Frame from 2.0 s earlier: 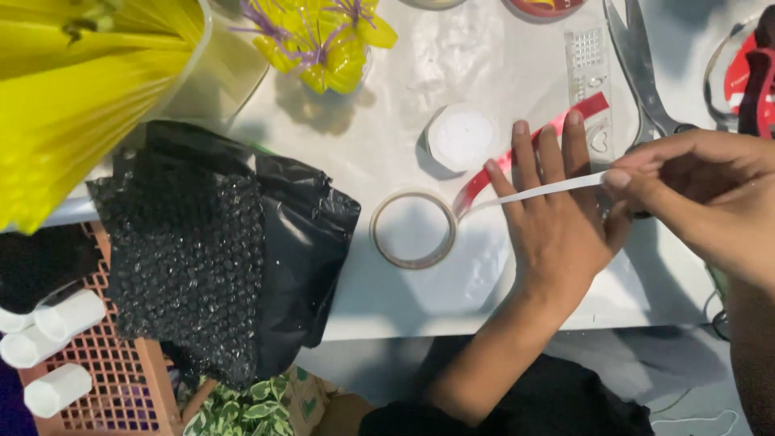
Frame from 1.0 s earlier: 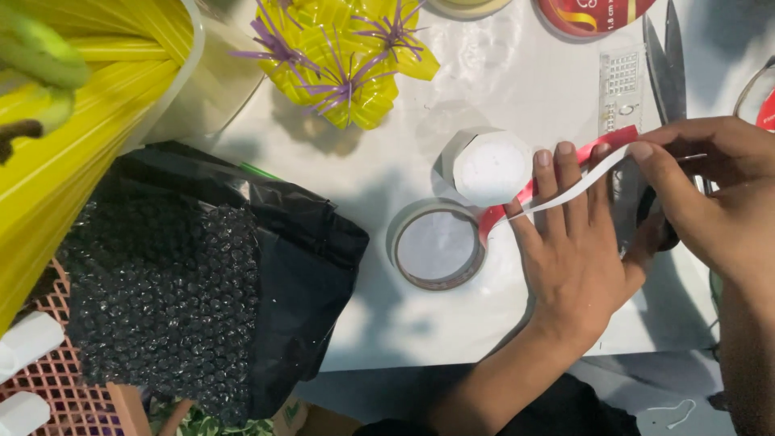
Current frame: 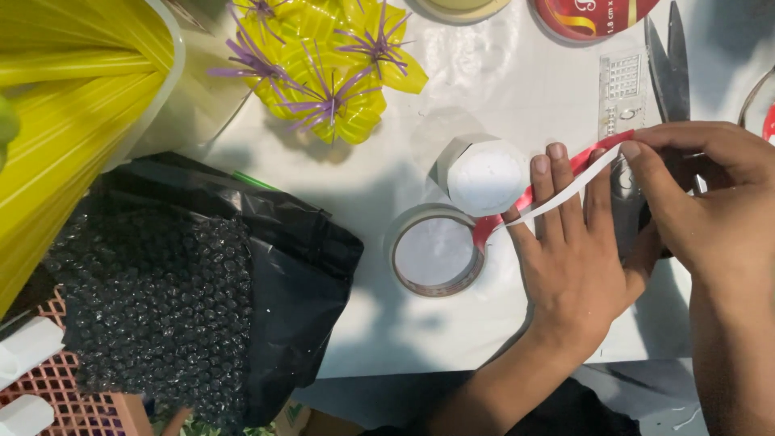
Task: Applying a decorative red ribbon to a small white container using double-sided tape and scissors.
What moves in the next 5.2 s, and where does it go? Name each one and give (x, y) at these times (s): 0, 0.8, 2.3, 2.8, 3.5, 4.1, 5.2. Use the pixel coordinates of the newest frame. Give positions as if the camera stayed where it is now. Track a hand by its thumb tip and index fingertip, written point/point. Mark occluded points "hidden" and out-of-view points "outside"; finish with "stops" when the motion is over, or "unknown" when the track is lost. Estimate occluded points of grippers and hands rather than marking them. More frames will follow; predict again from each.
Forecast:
red ribbon strip: (569, 166) (571, 166) (569, 166) (559, 179) (558, 180) (565, 192) (568, 180)
roll of white double-sided tape: (437, 252) (437, 252) (437, 252) (437, 252) (451, 245) (411, 280) (410, 270)
left hand: (637, 238)/(598, 154) (628, 250)/(599, 154) (633, 244)/(599, 155) (659, 251)/(611, 170) (497, 269)/(490, 272) (482, 275)/(445, 265) (476, 266)/(463, 256)
right hand: (636, 140)/(639, 133) (636, 140)/(643, 135) (641, 137)/(637, 138) (661, 140)/(656, 145) (663, 150)/(657, 152) (690, 156)/(684, 157) (680, 159)/(677, 161)

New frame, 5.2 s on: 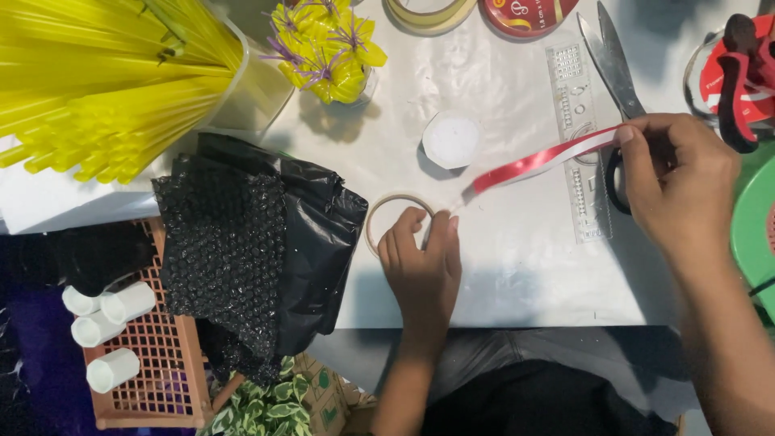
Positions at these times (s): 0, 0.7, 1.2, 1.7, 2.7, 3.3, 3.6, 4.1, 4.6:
red ribbon strip: (541, 159) (540, 166) (540, 167) (538, 162) (545, 157) (550, 161) (549, 161) (553, 162) (560, 160)
left hand: (453, 222)/(443, 215) (469, 218)/(460, 212) (464, 220)/(462, 218) (474, 214)/(447, 200) (445, 189)/(455, 177) (450, 196)/(457, 191) (450, 197)/(456, 194) (452, 201)/(460, 198) (458, 206)/(466, 202)
right hand: (631, 130)/(632, 132) (631, 133)/(633, 134) (631, 128)/(633, 130) (630, 129)/(631, 131) (647, 130)/(647, 131) (651, 125)/(653, 125) (653, 126)/(652, 126) (655, 121)/(652, 128) (664, 111)/(664, 116)

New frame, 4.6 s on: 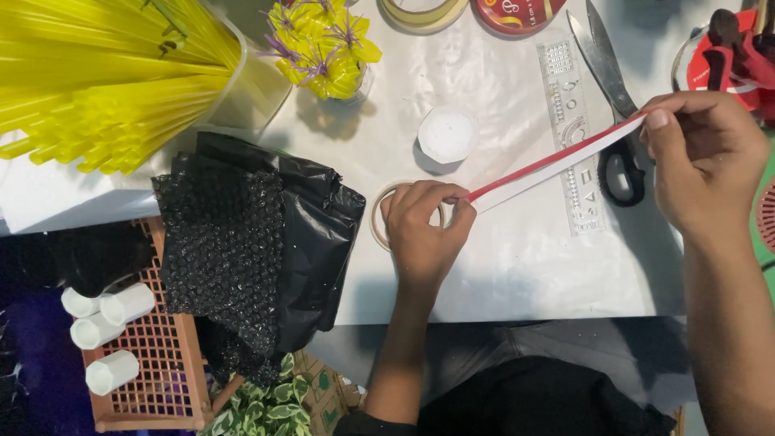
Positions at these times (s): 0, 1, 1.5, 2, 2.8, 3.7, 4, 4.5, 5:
black-handled scissors: (621, 103) (621, 103) (621, 103) (621, 103) (621, 103) (749, 299) (570, 333) (526, 291) (522, 288)
left hand: (458, 203)/(466, 198) (457, 205)/(466, 202) (455, 203)/(467, 200) (458, 220)/(463, 210) (457, 217)/(459, 219) (460, 221)/(459, 224) (456, 227)/(457, 229) (454, 231)/(459, 234) (453, 230)/(456, 235)
right hand: (658, 106)/(658, 111) (655, 118)/(653, 123) (649, 123)/(649, 127) (649, 120)/(649, 123) (680, 101)/(684, 69) outside/(753, 268) (604, 397)/(582, 383) (543, 343)/(544, 351) (530, 335)/(537, 345)

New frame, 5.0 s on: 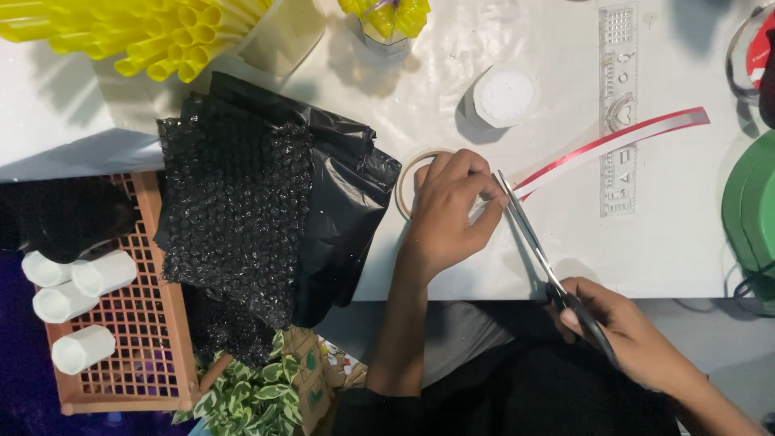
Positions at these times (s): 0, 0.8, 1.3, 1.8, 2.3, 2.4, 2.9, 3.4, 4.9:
red ribbon strip: (608, 139) (605, 147) (602, 137) (621, 138) (621, 138) (621, 138) (621, 138) (615, 147) (595, 179)
black-handled scissors: (545, 266) (544, 267) (541, 268) (571, 272) (577, 279) (592, 274) (672, 159) (681, 119) (696, 107)
left hand: (497, 200)/(499, 206) (496, 201)/(498, 208) (493, 206)/(491, 212) (503, 185)/(500, 195) (489, 192)/(504, 152) (488, 193)/(509, 140) (505, 181)/(509, 165) (598, 73)/(630, 68) (640, 65)/(640, 71)
right hand: (560, 313)/(564, 323) (556, 311)/(565, 324) (555, 313)/(565, 321) (587, 329)/(576, 326) (605, 352)/(584, 331) (615, 349)/(594, 320) (658, 218)/(699, 213) (677, 162)/(701, 148) (611, 173)/(634, 145)

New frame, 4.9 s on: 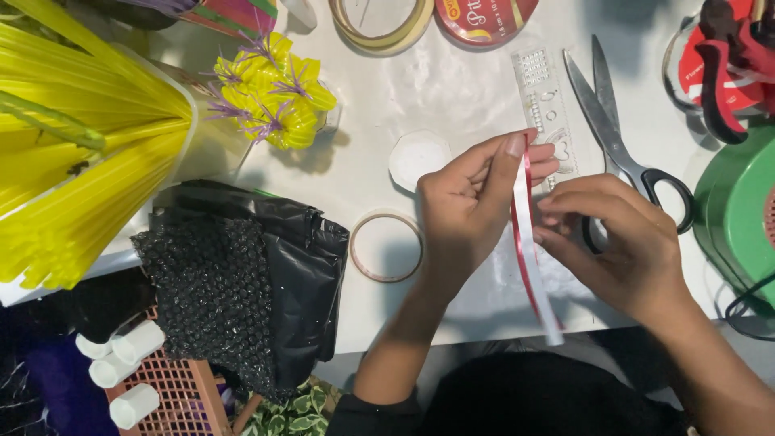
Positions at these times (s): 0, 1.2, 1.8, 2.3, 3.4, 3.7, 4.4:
red ribbon strip: (522, 236) (545, 259) (543, 269) (548, 273) (551, 272) (551, 273) (553, 256)
left hand: (516, 146)/(535, 136) (521, 162)/(538, 157) (518, 167)/(536, 168) (518, 168)/(536, 169) (523, 172)/(537, 172) (522, 172)/(533, 177) (521, 208)/(529, 195)
right hand: (534, 231)/(546, 206) (587, 283)/(563, 261) (553, 270)/(544, 243) (555, 266)/(540, 244) (559, 271)/(545, 254) (557, 270)/(545, 255) (562, 255)/(548, 248)

